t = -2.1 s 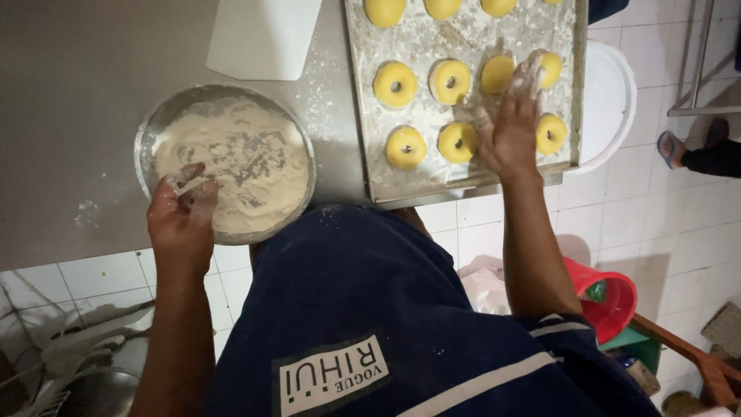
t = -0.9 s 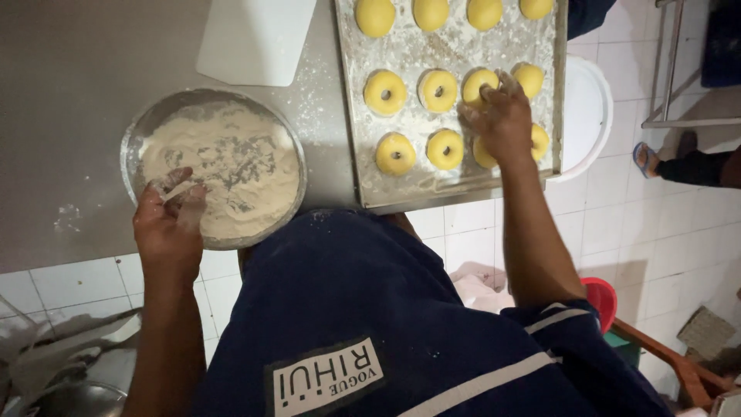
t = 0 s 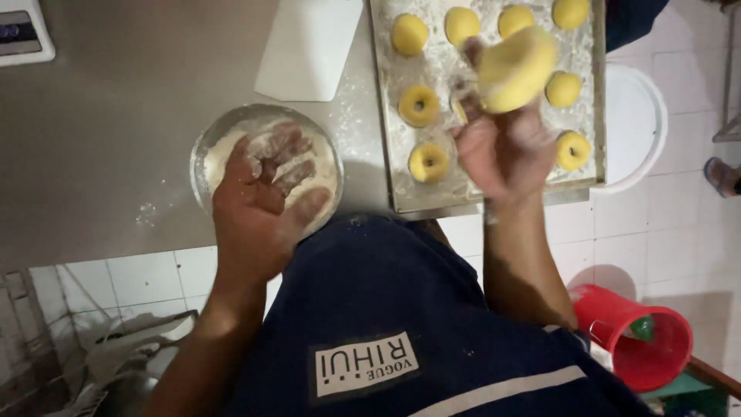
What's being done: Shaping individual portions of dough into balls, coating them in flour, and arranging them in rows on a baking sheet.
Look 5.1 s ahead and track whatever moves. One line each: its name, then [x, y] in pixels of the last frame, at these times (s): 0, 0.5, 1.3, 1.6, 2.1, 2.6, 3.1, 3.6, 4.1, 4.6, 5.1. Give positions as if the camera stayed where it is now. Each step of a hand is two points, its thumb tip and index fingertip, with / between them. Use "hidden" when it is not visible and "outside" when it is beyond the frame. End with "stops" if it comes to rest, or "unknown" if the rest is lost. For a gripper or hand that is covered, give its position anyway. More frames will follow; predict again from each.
yellow dough piece: [515, 70] [250, 161] [261, 194] [264, 205] [208, 181] [206, 189] [212, 198] [200, 208] [218, 218] [230, 206] [173, 223]
left hand: [328, 193]/[290, 134] [261, 176]/[241, 159] [185, 272]/[182, 269] [231, 254]/[222, 252] [234, 197]/[210, 181] [134, 179]/[205, 167] [207, 212]/[208, 184] [175, 198]/[174, 188] [205, 205]/[198, 201] [213, 198]/[210, 191] [130, 212]/[119, 222]
right hand: [519, 120]/[507, 41] [278, 182]/[275, 179] [277, 209]/[261, 189] [280, 219]/[270, 203] [244, 217]/[228, 196] [247, 217]/[225, 205] [232, 237]/[239, 224] [189, 198]/[219, 197] [215, 232]/[222, 225] [242, 227]/[245, 221] [196, 205]/[189, 195]

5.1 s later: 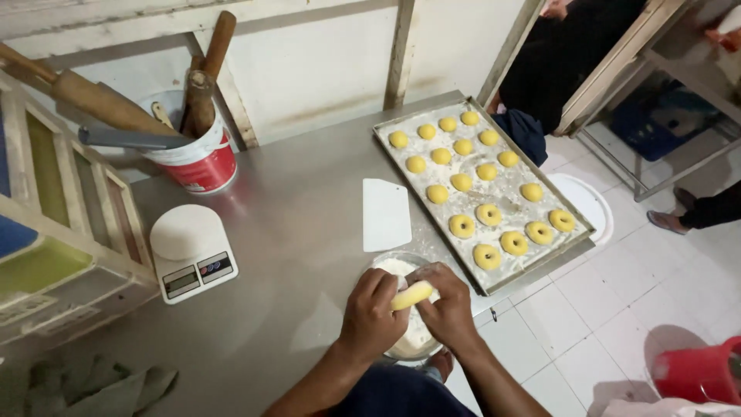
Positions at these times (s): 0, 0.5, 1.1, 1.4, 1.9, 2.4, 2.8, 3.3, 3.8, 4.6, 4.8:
yellow dough piece: [411, 295] [409, 306] [412, 295] [412, 290] [416, 294] [415, 301] [427, 317] [493, 243] [514, 205] [517, 205] [511, 199]
left hand: [392, 292]/[394, 294] [421, 312]/[412, 289] [406, 294]/[409, 280] [404, 289]/[402, 283] [399, 294]/[401, 287] [407, 297]/[407, 277] [422, 290]/[419, 288] [494, 213]/[484, 222] [518, 191]/[516, 181] [542, 167]/[527, 184] [536, 164]/[525, 167]
right hand: [411, 287]/[408, 280] [420, 318]/[410, 287] [420, 306]/[423, 287] [420, 295]/[424, 281] [420, 299]/[429, 287] [422, 297]/[422, 286] [440, 319]/[433, 311] [507, 243]/[497, 235] [531, 204]/[522, 201] [532, 207]/[522, 203] [537, 218]/[529, 219]

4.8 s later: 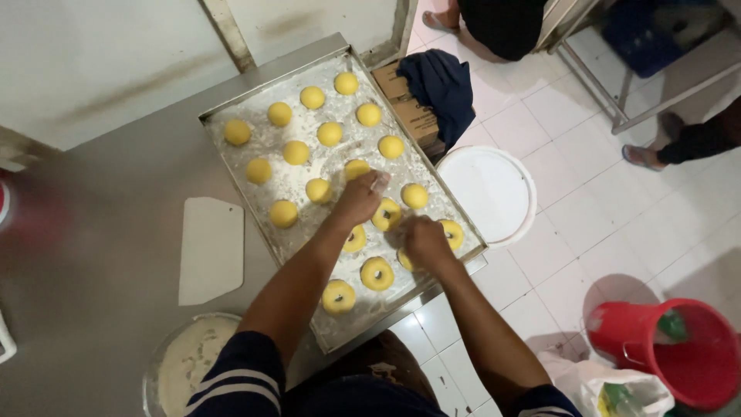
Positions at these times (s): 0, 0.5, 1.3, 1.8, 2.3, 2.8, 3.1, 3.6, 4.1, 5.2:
yellow dough piece: [386, 214] [386, 214] [386, 214] [386, 214] [385, 199] [347, 235] [213, 330] [151, 388] [179, 388] [392, 244]
metal bowl of flour: [204, 372] [204, 372] [209, 360] [183, 355] stops
left hand: [388, 181]/[385, 177] [220, 274]/[218, 265] [156, 395]/[154, 396] [93, 414]/[88, 409] outside/[142, 412] [260, 334]/[245, 308] [215, 348]/[194, 330] [130, 415]/outside [164, 395]/[152, 415] [388, 235]/[377, 226]
right hand: [408, 238]/[403, 234] [396, 236]/[392, 208] [407, 231]/[414, 223] [382, 225]/[389, 204] [383, 197]/[382, 183] [346, 254]/[339, 227] [224, 346]/[194, 325] [156, 406]/[130, 384] [174, 411]/[165, 394] [413, 248]/[405, 238]

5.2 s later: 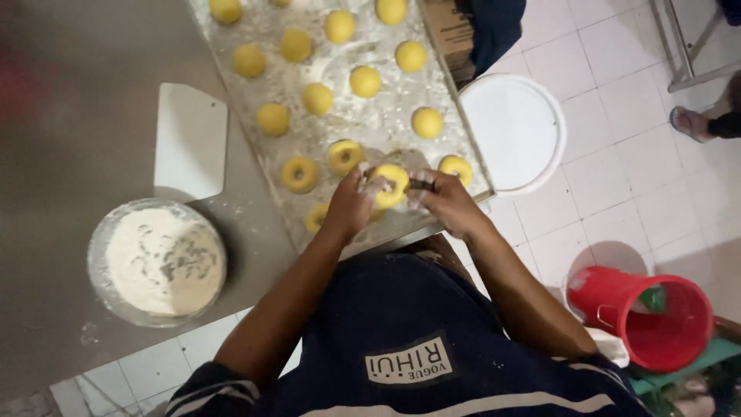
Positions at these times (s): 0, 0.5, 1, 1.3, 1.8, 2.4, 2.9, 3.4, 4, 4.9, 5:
yellow dough piece: [388, 185] [400, 142] [400, 139] [397, 141] [395, 136] stops
left hand: [385, 176]/[375, 163] [403, 118]/[388, 116] [394, 144]/[397, 145] [385, 154]/[388, 150] [379, 164]/[386, 146] [373, 143]/[378, 132] [323, 213]/[323, 199] [308, 263]/[307, 254] stops
right hand: [410, 195]/[404, 182] [432, 160]/[420, 144] [423, 157]/[416, 137] [440, 155]/[435, 135] [411, 138]/[404, 139] [443, 142]/[434, 137] [413, 157]/[418, 123] [444, 152]/[437, 121] [416, 149]/[405, 105] [428, 144]/[422, 114] [429, 144]/[424, 115]

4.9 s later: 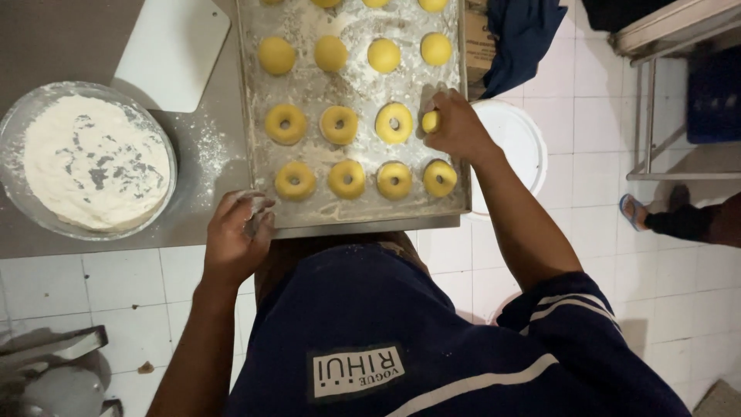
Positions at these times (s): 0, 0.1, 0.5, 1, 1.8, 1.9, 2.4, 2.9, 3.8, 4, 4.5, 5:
yellow dough piece: [432, 122] [432, 122] [434, 122] [433, 123] [433, 120] [433, 119] [393, 136] [84, 143] outside outside [6, 161] outside
left hand: [269, 212]/[272, 203] [270, 211]/[272, 204] [276, 208]/[282, 202] [289, 202]/[292, 195] [293, 202]/[296, 196] [286, 206]/[289, 200] [217, 190]/[218, 183] outside outside outside outside outside
right hand: [428, 142]/[432, 111] [427, 143]/[433, 113] [417, 151]/[440, 112] [440, 149]/[459, 114] [422, 138]/[435, 121] [419, 135]/[433, 114] [416, 144]/[388, 119] [83, 172]/[76, 140] outside [36, 196]/[21, 166] [46, 192]/outside [52, 185]/outside

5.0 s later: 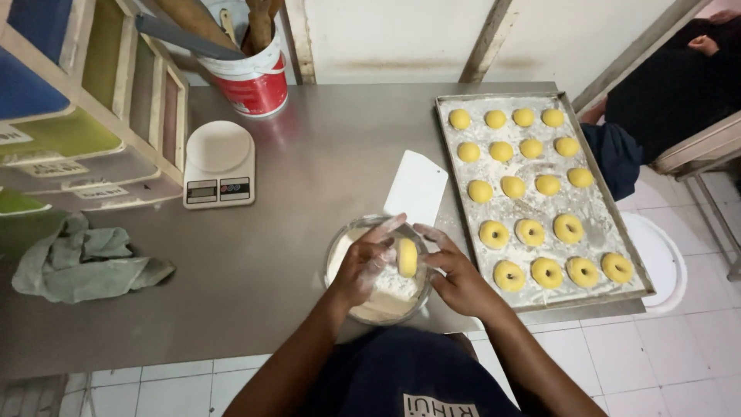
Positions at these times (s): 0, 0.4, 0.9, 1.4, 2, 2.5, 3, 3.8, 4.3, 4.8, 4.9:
yellow dough piece: [406, 257] [406, 250] [415, 257] [403, 261] [396, 259] [403, 266] [403, 272] [399, 280] [401, 276] [397, 263] [397, 263]
left hand: [388, 259]/[400, 269] [403, 266]/[400, 246] [399, 262]/[405, 243] [395, 262]/[390, 255] [386, 266]/[385, 257] [394, 263]/[387, 260] [392, 266]/[384, 274] [393, 267]/[393, 262] [396, 284]/[396, 249] [397, 269]/[395, 248] [401, 268]/[398, 246]
right hand: [429, 273]/[410, 265] [422, 268]/[422, 258] [409, 265]/[416, 253] [411, 270]/[412, 262] [402, 271]/[404, 264] [408, 276]/[409, 260] [400, 287]/[400, 278] [407, 289]/[407, 276] [405, 287]/[402, 268] [406, 277]/[405, 256] [403, 272]/[399, 253]

